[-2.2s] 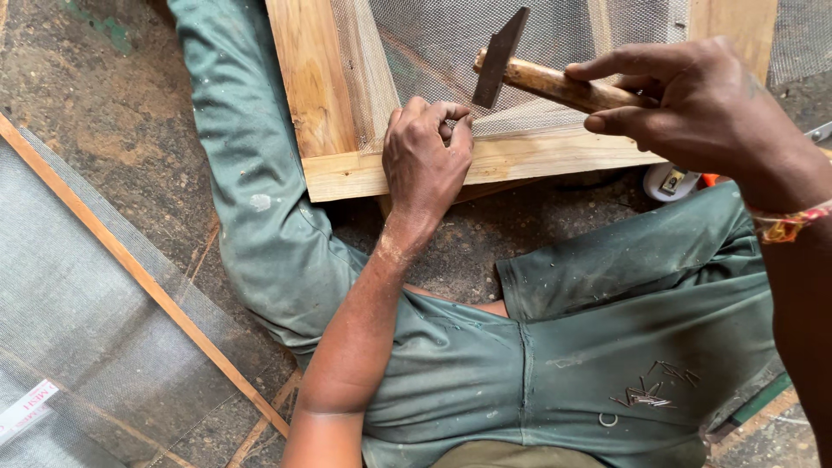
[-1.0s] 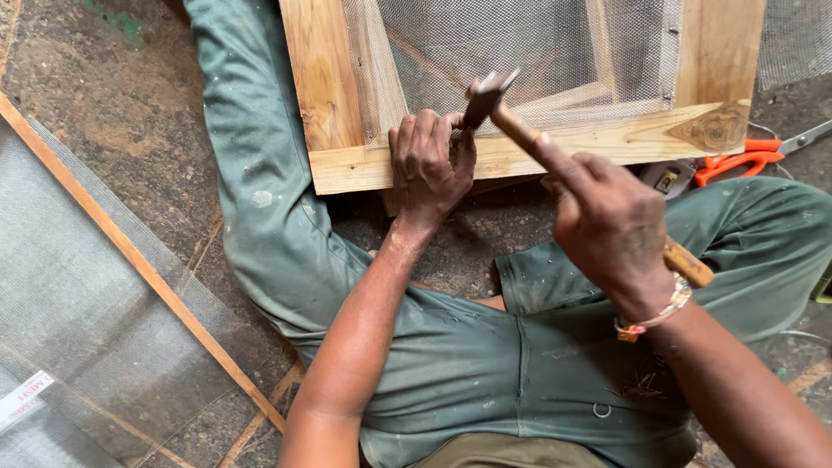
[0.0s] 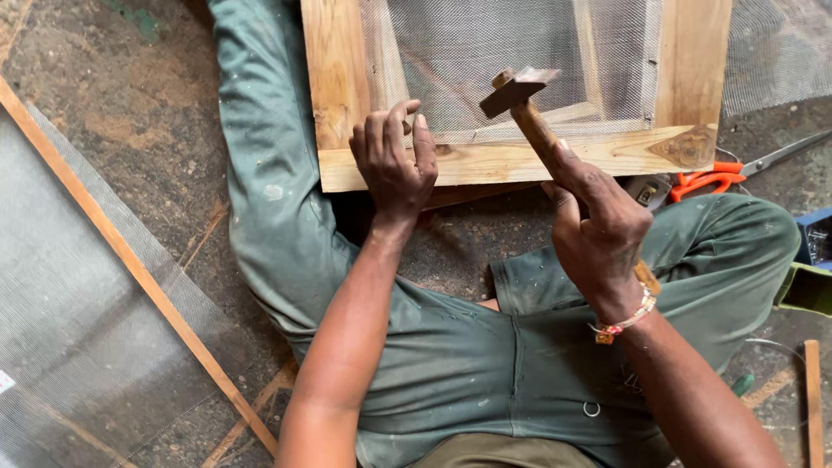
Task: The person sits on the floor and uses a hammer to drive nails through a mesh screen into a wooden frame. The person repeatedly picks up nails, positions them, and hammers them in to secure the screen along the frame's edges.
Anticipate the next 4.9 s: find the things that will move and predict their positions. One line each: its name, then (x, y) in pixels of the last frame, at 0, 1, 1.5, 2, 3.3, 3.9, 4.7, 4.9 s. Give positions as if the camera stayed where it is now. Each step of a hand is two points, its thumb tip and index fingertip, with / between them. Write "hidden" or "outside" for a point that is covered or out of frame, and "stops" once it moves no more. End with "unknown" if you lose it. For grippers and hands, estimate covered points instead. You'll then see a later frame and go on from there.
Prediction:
wooden-handled hammer: (556, 159) (534, 177) (561, 135) (558, 122) (568, 148) (551, 212) (476, 341) (476, 341)
left hand: (419, 119)/(414, 107) (417, 113)/(414, 100) (417, 109)/(412, 98) (414, 106)/(409, 95) (414, 100)/(409, 88) (419, 103)/(414, 90) (413, 97)/(403, 84) (408, 97)/(400, 83)
right hand: (559, 183)/(559, 146) (560, 188)/(546, 152) (559, 158)/(554, 119) (559, 150)/(551, 117) (580, 165)/(552, 135) (554, 238)/(547, 193) (656, 347)/(657, 338) (647, 350)/(651, 343)

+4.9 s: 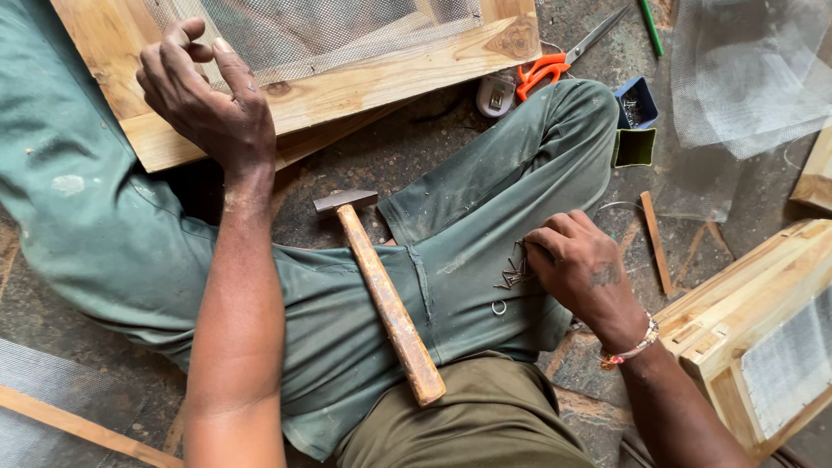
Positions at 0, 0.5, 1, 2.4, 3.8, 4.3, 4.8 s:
wooden frame with mesh screen: (309, 39) (309, 39) (309, 39) (336, 4) (328, 28) stops
small metal nail: hidden (552, 215) (451, 205) (361, 85) (354, 73) (355, 72) (356, 82)
left hand: (219, 51)/(202, 35) (261, 46)/(257, 25) (444, 202)/(441, 194) (363, 87)/(356, 86) (356, 79)/(350, 74) (355, 77)/(349, 74) (351, 83)/(349, 83)
right hand: (532, 247)/(533, 240) (564, 225)/(572, 215) (454, 208)/(464, 193) (497, 125)/(518, 106) (447, 95)/(435, 69) (411, 97)/(405, 87) (411, 101)/(409, 93)

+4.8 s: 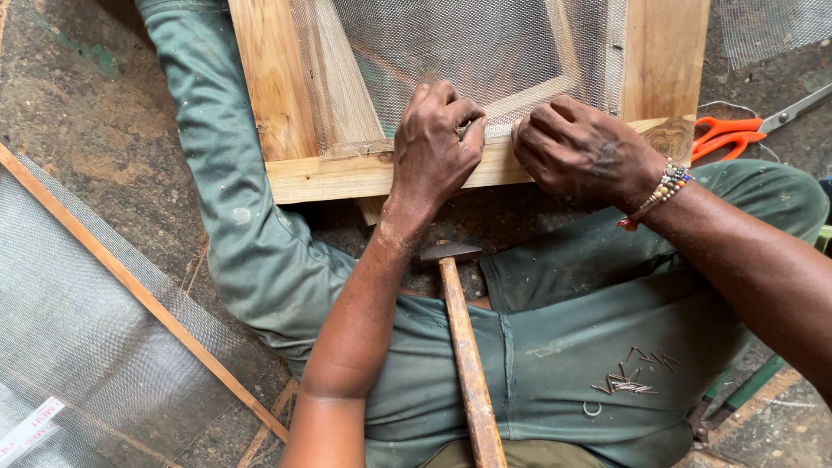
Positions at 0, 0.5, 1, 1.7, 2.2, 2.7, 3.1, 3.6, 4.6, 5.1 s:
wooden-handled hammer: (467, 354) (467, 354) (531, 338) (559, 336) (591, 297) (566, 205) (565, 199) (564, 202) (564, 189) (584, 163)
small metal nail: (482, 118) (482, 114) (480, 120) (484, 126) (485, 128) (479, 130) (472, 134) (473, 131) (470, 140) (469, 146)
left hand: (478, 119)/(476, 119) (481, 120)/(473, 120) (482, 121)/(472, 125) (482, 122)/(473, 127) (484, 126)/(474, 128) (486, 122)/(472, 122) (473, 127)/(475, 122) (469, 128)/(472, 124) (448, 117)/(459, 99) (450, 113)/(458, 95)
right hand: (536, 145)/(536, 137) (465, 293)/(496, 276) (491, 324)/(495, 297) (526, 316)/(529, 293) (567, 299)/(576, 242) (543, 227)/(551, 166) (546, 226)/(546, 172) (550, 217)/(548, 168) (554, 215)/(543, 169) (557, 177)/(544, 121)

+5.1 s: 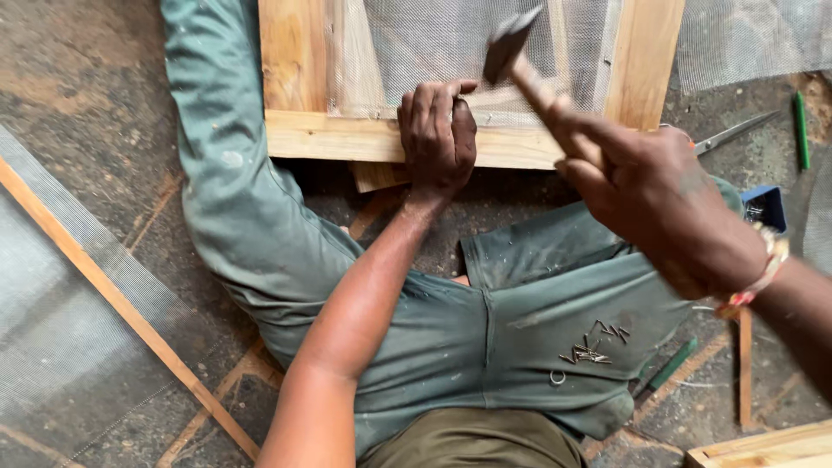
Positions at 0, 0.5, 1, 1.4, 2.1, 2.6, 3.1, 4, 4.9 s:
wooden-handled hammer: (585, 153) (597, 133) (575, 208) (560, 198) (511, 315) stops
wooden frame with mesh screen: (468, 57) (468, 57) (468, 57) (468, 57) (468, 57) (450, 75) (475, 92) stops
small metal nail: hidden hidden hidden hidden hidden hidden hidden (636, 342) (632, 280)
left hand: (461, 102)/(470, 86) (456, 102)/(452, 77) (457, 104)/(448, 73) (456, 106)/(447, 75) (460, 106)/(452, 84) (457, 103)/(447, 81) (448, 96)/(436, 80) (457, 85)/(448, 68) (631, 276)/(632, 267)
right hand: (562, 163)/(555, 113) (573, 144)/(562, 106) (562, 222)/(567, 176) (545, 221)/(555, 176) (567, 200)/(608, 178) (591, 179)/(630, 153) (674, 241)/(678, 233) (642, 354)/(650, 344) (628, 285)/(631, 281)

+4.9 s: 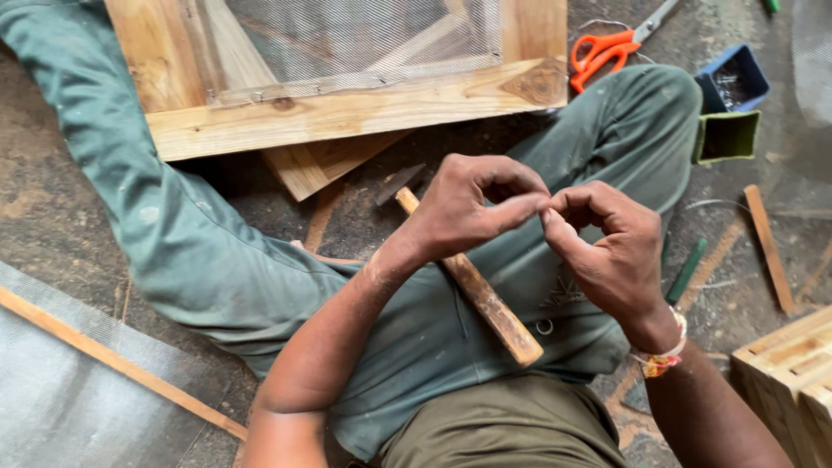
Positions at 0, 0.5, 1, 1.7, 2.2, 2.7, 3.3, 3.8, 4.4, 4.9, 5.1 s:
wooden-handled hammer: (462, 270) (462, 270) (462, 270) (462, 270) (462, 270) (475, 261) (611, 189) (543, 130) (550, 125) (535, 119) (541, 109)
small metal nail: (546, 205) (441, 47) (440, 44) (440, 53) (450, 51) (454, 52) (455, 59) (451, 60) (448, 63) (441, 61) (441, 61)
left hand: (539, 203)/(542, 191) (436, 53)/(428, 55) (436, 52)/(430, 50) (436, 58)/(430, 63) (446, 58)/(439, 65) (451, 61)/(443, 63) (456, 63)/(447, 63) (449, 60)/(441, 59) (446, 68)/(436, 62) (382, 45)/(365, 16) (384, 38)/(366, 10)
right hand: (545, 211)/(549, 206) (450, 255)/(457, 214) (480, 62)/(475, 39) (476, 84)/(469, 72) (479, 78)/(475, 70) (455, 263)/(478, 240) (588, 209)/(598, 162) (527, 158)/(524, 92) (531, 159)/(539, 90) (517, 147)/(521, 95) (528, 139)/(539, 79)

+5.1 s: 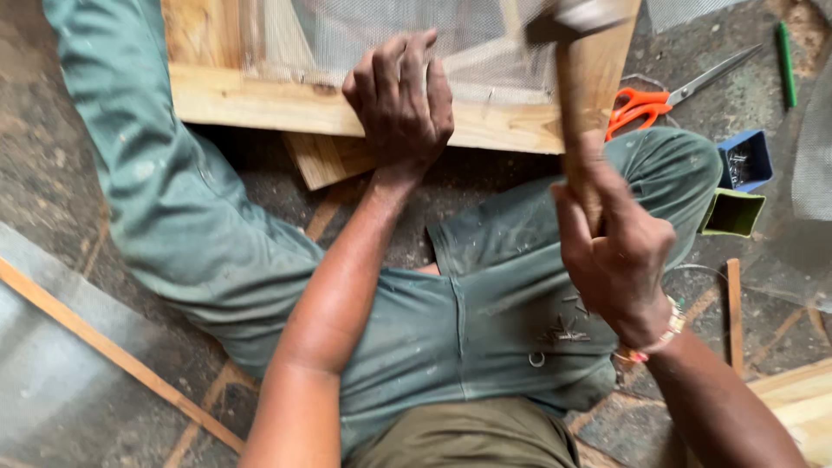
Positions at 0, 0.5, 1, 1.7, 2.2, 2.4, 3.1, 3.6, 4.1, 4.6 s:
wooden-handled hammer: (581, 162) (594, 187) (611, 147) (592, 183) (571, 200) (568, 199) (495, 320) stops
wooden frame with mesh screen: (395, 44) (395, 44) (395, 44) (395, 44) (395, 44) (395, 44) outside outside outside outside
left hand: (435, 59)/(427, 28) (439, 60)/(431, 28) (440, 57)/(430, 27) (439, 55)/(431, 25) (446, 52)/(438, 23) (448, 57)/(441, 27) (415, 121)/(425, 86) (368, 67)/(387, 51) (476, 18)/outside outside
right hand: (559, 187)/(591, 136) (567, 209)/(576, 142) (586, 172)/(572, 120) (579, 202)/(592, 146) (555, 223)/(559, 173) (558, 220)/(563, 169) (583, 164)/(653, 121) (545, 182)/(600, 148) (473, 249)/(503, 189) (795, 250)/(802, 235)

